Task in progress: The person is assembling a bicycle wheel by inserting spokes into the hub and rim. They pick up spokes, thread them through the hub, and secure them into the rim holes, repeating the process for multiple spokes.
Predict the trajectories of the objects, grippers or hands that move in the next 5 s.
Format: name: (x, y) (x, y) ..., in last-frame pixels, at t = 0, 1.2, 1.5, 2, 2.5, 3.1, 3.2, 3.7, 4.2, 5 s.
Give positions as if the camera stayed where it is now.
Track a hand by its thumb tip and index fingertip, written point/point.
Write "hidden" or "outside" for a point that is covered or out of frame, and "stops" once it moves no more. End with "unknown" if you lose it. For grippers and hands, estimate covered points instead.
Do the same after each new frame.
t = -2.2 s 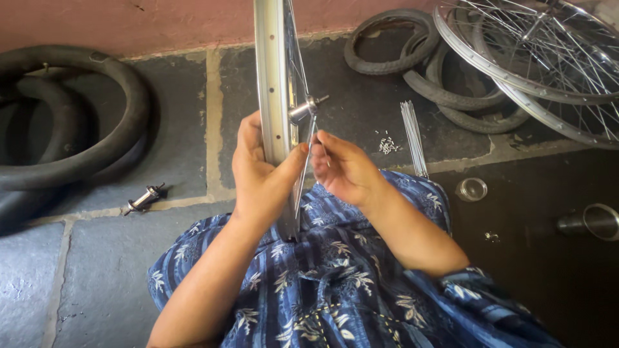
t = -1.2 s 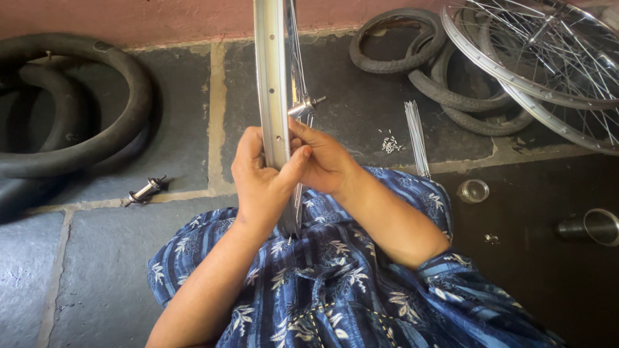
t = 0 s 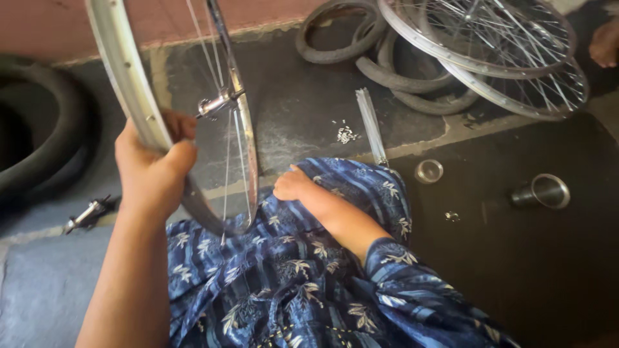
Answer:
partly laced silver bicycle wheel: (193, 102) (209, 111) (203, 107) (191, 105) (192, 101) (180, 97) (182, 91) (178, 100) (203, 108) (228, 102)
left hand: (187, 146)/(180, 128) (194, 92)/(186, 83) (192, 101)/(186, 89) (179, 98)/(175, 86) (171, 82)/(157, 65) (159, 144)/(150, 124) (161, 150)/(152, 135) (191, 154)/(186, 127) (227, 157)/(219, 138) (270, 159)/(254, 136)
right hand: (278, 191)/(282, 192) (303, 208)/(308, 205) (279, 210)/(282, 198) (222, 233)/(236, 218) (260, 227)/(272, 212) (341, 131)/(340, 118) (336, 130)/(337, 115) (346, 127)/(344, 124) (271, 146)/(271, 141) (239, 175)/(224, 165)

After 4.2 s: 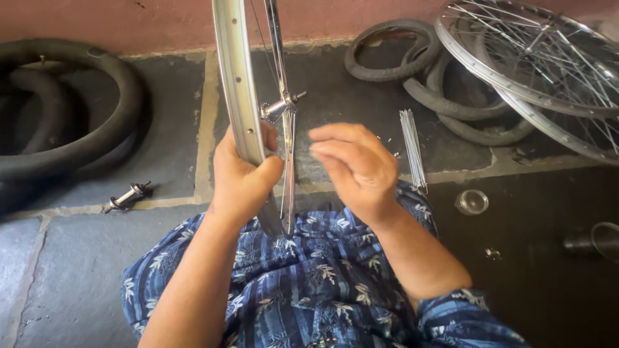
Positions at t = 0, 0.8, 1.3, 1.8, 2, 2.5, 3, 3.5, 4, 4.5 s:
partly laced silver bicycle wheel: (259, 108) (283, 105) (291, 104) (285, 104) (286, 110) (287, 111) (288, 113) (287, 111) (273, 115) (228, 105)
small metal spoke nipple: (311, 145) hidden hidden hidden (287, 171) (292, 176) (287, 172) (287, 177) (279, 171) (156, 93)
left hand: (273, 159)/(269, 139) (314, 166)/(302, 141) (322, 165)/(307, 140) (319, 171)/(305, 146) (320, 171)/(306, 149) (316, 175)/(310, 151) (322, 182)/(310, 153) (321, 180)/(308, 153) (308, 181)/(295, 144) (186, 133)/(165, 68)
right hand: (321, 153)/(323, 148) (289, 177)/(279, 164) (294, 166)/(292, 157) (298, 175)/(285, 161) (289, 174)/(289, 167) (293, 183)/(295, 167) (300, 185)/(292, 176) (289, 181)/(292, 176) (291, 180)/(303, 168) (324, 190)/(324, 177)

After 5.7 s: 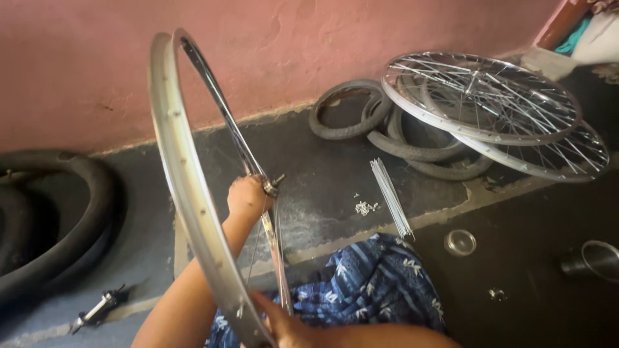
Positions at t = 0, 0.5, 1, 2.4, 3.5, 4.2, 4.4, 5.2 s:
partly laced silver bicycle wheel: (227, 189) (215, 179) (217, 188) (147, 167) (228, 189) (180, 169) (184, 166) (206, 191)
thin steel spoke: hidden hidden hidden (141, 203) hidden hidden hidden (211, 203)
left hand: (270, 193)/(263, 186) (235, 183)/(228, 182) (242, 193)/(236, 194) (202, 170)/(200, 170) (233, 186)/(229, 186) (204, 172)/(203, 177) (197, 179)/(198, 179) (223, 197)/(226, 193)
right hand: (246, 345)/(247, 291) (264, 332)/(252, 326) (274, 221)/(264, 208) (258, 286)/(261, 285) (253, 301)/(215, 271) (266, 292)/(268, 291) (260, 277)/(261, 278) (298, 251)/(289, 245)

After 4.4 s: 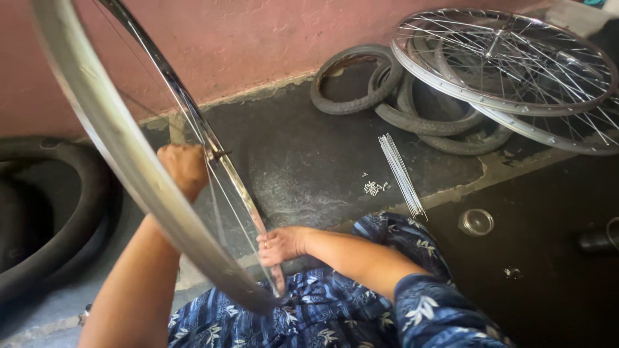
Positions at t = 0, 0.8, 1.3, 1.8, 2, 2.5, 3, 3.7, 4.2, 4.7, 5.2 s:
partly laced silver bicycle wheel: (179, 150) (205, 175) (183, 184) (174, 189) (170, 192) (175, 190) (184, 188) (184, 193) (179, 198) (187, 193) (191, 194)
thin steel spoke: hidden (212, 187) (195, 195) (190, 195) (182, 204) (191, 192) (195, 194) (197, 204) (195, 206) (198, 207) (202, 205)
thin steel spoke: hidden hidden hidden hidden hidden (388, 153) (344, 169) (319, 193) (304, 206) (293, 200) (293, 200)
small metal spoke nipple: hidden hidden (158, 231) (133, 246) (133, 248) (145, 234) (166, 225) (166, 243) (159, 250) (166, 249) (171, 244)
left hand: (194, 162)/(196, 163) (224, 181)/(227, 176) (222, 186)/(220, 184) (218, 191)/(212, 189) (219, 188)/(214, 186) (218, 188)/(215, 185) (213, 184)/(217, 181) (217, 187)/(219, 184) (217, 185)/(219, 186) (221, 186)/(221, 185) (221, 189)/(221, 185)
right hand: (267, 260)/(269, 260) (305, 234)/(296, 229) (384, 185)/(390, 173) (400, 186)/(411, 181) (416, 177)/(413, 178) (416, 166)/(413, 168) (304, 196)/(308, 191) (276, 230)/(277, 228) (266, 234)/(265, 232) (247, 174)/(243, 161) (236, 180)/(226, 172)

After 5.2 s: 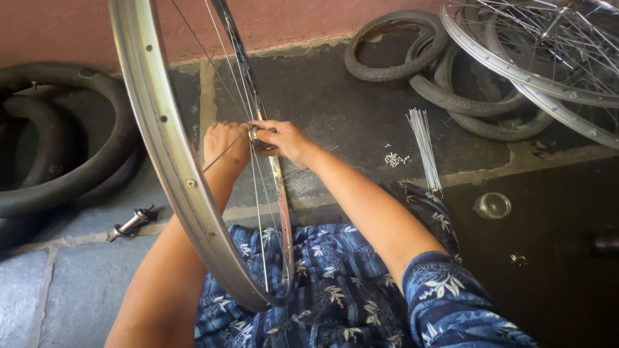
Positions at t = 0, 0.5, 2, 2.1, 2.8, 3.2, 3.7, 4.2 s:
partly laced silver bicycle wheel: (215, 140) (210, 145) (200, 139) (198, 139) (197, 138) (206, 139) (187, 141) (203, 131)
thin steel spoke: (223, 152) hidden hidden hidden hidden hidden (200, 153) (219, 140)
thin steel spoke: (311, 159) (311, 159) (202, 170) (202, 167) (205, 165) (221, 157) (285, 109) (305, 116)
small metal spoke nipple: (192, 184) (192, 197) (161, 174) (163, 175) (159, 174) (176, 168) (101, 127) (169, 168)
left hand: (243, 140)/(243, 136) (272, 195)/(253, 172) (124, 212)/(129, 210) (123, 212)/(128, 211) (147, 194)/(153, 190) (171, 184)/(187, 180) (240, 159)/(231, 168) (247, 142)/(244, 119)

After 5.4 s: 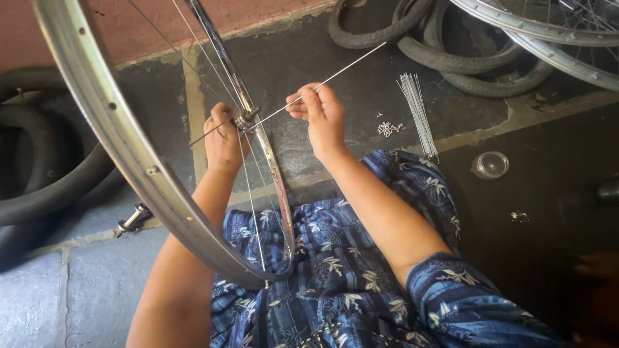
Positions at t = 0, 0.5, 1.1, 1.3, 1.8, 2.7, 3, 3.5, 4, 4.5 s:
partly laced silver bicycle wheel: (189, 126) (190, 119) (225, 121) (213, 123) (179, 128) (183, 119) (171, 119) (192, 130) (206, 132) (172, 135)
thin steel spoke: (209, 132) (199, 111) (191, 124) (188, 129) (180, 142) (176, 150) (163, 149) (182, 162) (212, 182) (175, 180)
thin steel spoke: (317, 86) (277, 134) (225, 142) (223, 140) (195, 156) (158, 105) (144, 84) (188, 90) (199, 117) (177, 138)
small metal spoke nipple: (152, 170) (136, 128) (187, 168) (177, 171) (121, 174) (133, 177) (113, 174) hidden hidden hidden
left hand: (248, 127)/(227, 103) (240, 119)/(235, 103) (262, 117)/(259, 114) (260, 118)/(257, 115) (235, 127)/(233, 122) (210, 109)/(203, 103) (145, 72)/(144, 65) (161, 122)/(150, 37) (176, 177)/(187, 103) (98, 183)/(96, 160)
right hand: (306, 89)/(298, 92) (263, 132)/(259, 122) (243, 139)/(230, 131) (245, 147)/(229, 135) (202, 165)/(177, 154) (184, 118)/(172, 112) (179, 111)/(170, 101) (204, 100)/(204, 90) (208, 116)/(214, 105) (286, 127)/(279, 118)

